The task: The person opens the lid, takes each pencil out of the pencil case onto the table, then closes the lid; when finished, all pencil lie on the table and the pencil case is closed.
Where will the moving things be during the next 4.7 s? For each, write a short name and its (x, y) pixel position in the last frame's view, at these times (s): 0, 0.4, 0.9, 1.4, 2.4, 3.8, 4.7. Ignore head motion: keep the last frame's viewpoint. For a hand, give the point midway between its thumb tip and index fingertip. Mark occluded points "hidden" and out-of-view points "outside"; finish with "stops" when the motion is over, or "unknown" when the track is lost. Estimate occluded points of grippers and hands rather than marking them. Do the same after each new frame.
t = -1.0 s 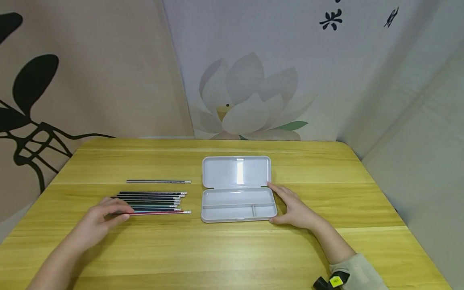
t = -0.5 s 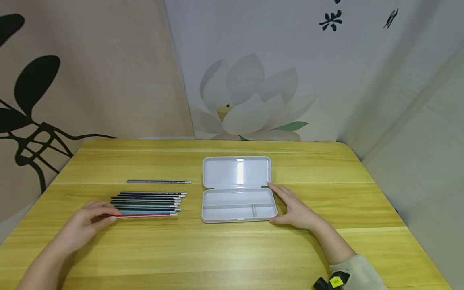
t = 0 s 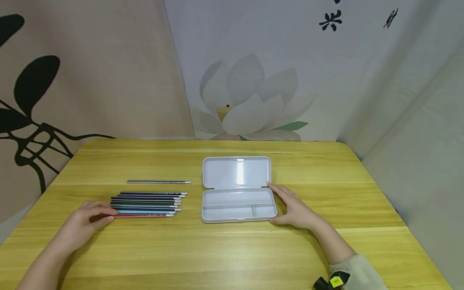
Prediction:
left hand: (113, 216) (114, 215) (125, 210) (142, 206) (188, 181) (205, 164) (207, 171)

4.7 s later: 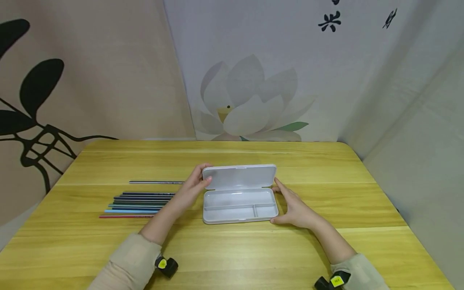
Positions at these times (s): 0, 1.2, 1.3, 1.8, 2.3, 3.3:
left hand: (208, 171) (214, 186) (215, 187) (216, 195) (216, 203) unknown

